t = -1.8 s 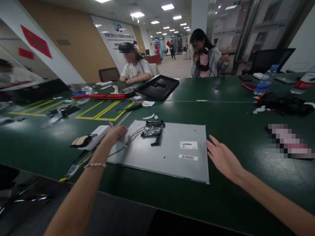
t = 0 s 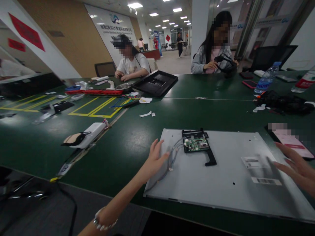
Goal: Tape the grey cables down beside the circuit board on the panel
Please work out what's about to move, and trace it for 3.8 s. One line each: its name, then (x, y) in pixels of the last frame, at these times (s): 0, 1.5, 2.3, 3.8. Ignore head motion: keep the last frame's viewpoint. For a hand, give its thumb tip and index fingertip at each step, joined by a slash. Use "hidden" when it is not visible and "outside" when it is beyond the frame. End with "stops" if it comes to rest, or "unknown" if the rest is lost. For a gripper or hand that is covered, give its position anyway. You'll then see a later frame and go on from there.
long grey tape strip: (146, 115) (146, 115) (154, 116) (156, 135)
left hand: (168, 153)/(164, 142) (188, 143)/(186, 124) (162, 121)/(158, 117) (165, 122)/(165, 125)
right hand: (274, 163)/(276, 145) (239, 155)/(233, 139) (241, 156)/(236, 141) (243, 156)/(237, 143)

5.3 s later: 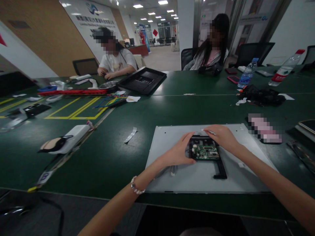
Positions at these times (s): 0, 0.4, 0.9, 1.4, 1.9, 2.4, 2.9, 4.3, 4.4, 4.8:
long grey tape strip: (131, 135) (131, 135) (131, 135) (131, 135) (130, 137) (130, 136) (132, 139) (174, 155) stops
small grey tape piece: (202, 133) (194, 133) stops
left hand: (195, 163)/(196, 132) (195, 164)/(195, 132) (195, 164)/(195, 132) (169, 138)/(168, 125) (127, 136)/(118, 139) (128, 134)/(125, 132) (133, 132)/(132, 132) (178, 167)/(184, 164) (180, 167)/(185, 163) (178, 165)/(182, 157)
right hand: (207, 132)/(203, 132) (199, 136)/(195, 137) (197, 137)/(194, 137) (201, 133)/(198, 134) (207, 133)/(204, 133) (208, 133)/(205, 133) (208, 133)/(204, 133) (186, 168)/(183, 168) (186, 169)/(183, 168) (187, 178)/(182, 170)

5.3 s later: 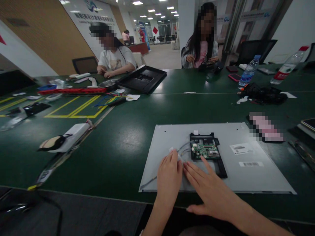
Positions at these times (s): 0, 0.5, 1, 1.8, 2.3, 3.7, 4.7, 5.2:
grey metal display panel: (207, 156) (207, 156) (207, 156) (199, 154) (192, 153) (152, 148) (135, 143) (131, 143)
long grey tape strip: (174, 152) (180, 159) (94, 140) stops
left hand: (177, 161)/(178, 152) (177, 161)/(180, 157) (161, 168)/(160, 158) (155, 164)/(150, 151) (191, 182)/(193, 166) (157, 163)/(148, 152) (136, 156)/(126, 148) (131, 152)/(120, 143)
right hand: (188, 207)/(182, 171) (226, 180)/(218, 160) (281, 165)/(276, 154) (262, 165)/(259, 151) (249, 165)/(247, 151) (194, 187)/(187, 168) (168, 178)/(164, 161) (161, 178)/(157, 161)

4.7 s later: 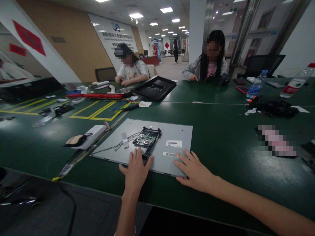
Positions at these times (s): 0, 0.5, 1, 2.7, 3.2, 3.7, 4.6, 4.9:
green circuit board in black bracket: (146, 138) (146, 138) (145, 130) (143, 124) (141, 127) stops
long grey tape strip: (125, 140) (125, 140) (125, 140) (125, 140) (122, 127) (124, 120) (138, 115) (138, 116)
left hand: (149, 156)/(140, 148) (145, 153)/(135, 143) (148, 139)/(139, 131) (140, 115)/(142, 114) (123, 130)/(120, 127) (122, 120)/(123, 119) (131, 120)/(132, 117) (129, 125)/(130, 123)

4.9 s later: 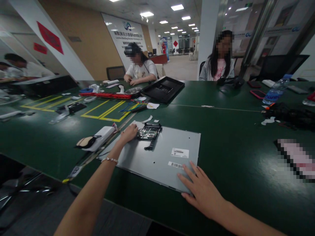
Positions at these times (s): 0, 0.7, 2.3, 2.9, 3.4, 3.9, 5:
grey metal display panel: (156, 153) (156, 153) (175, 171) (195, 178) (220, 176) (230, 174) (226, 174)
green circuit board in black bracket: (149, 133) (149, 133) (149, 133) (149, 133) (149, 133) (149, 133) (212, 151)
left hand: (138, 128)/(138, 126) (147, 124)/(149, 123) (128, 136)/(135, 135) (139, 144)/(146, 141) (163, 147)/(165, 143) (175, 152)/(172, 143) (206, 164)/(207, 134)
right hand: (183, 195)/(178, 176) (192, 211)/(184, 187) (242, 193)/(228, 175) unknown

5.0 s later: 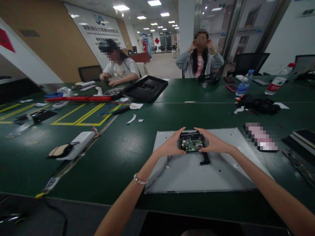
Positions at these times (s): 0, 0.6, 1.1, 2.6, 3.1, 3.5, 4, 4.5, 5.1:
green circuit board in black bracket: (192, 142) (202, 149) (201, 149) (198, 148) (198, 148) (199, 148) (199, 148) (199, 148) (202, 151)
long grey tape strip: (131, 119) (131, 119) (131, 119) (136, 118) (138, 119) (135, 121) (134, 123) stops
small grey tape piece: (141, 121) (141, 121) (141, 121) (141, 121) (141, 121) (141, 121) (155, 121) (171, 122) (200, 136)
left hand: (185, 154)/(185, 127) (194, 162)/(195, 133) (191, 165)/(193, 135) (142, 123)/(140, 120) (142, 126)/(140, 123) (142, 126)/(141, 125) (142, 120)/(143, 123) (168, 125)/(171, 124) (195, 139)/(197, 136)
right hand: (201, 151)/(196, 128) (211, 158)/(207, 135) (211, 159)/(207, 136) (208, 158)/(205, 138) unknown

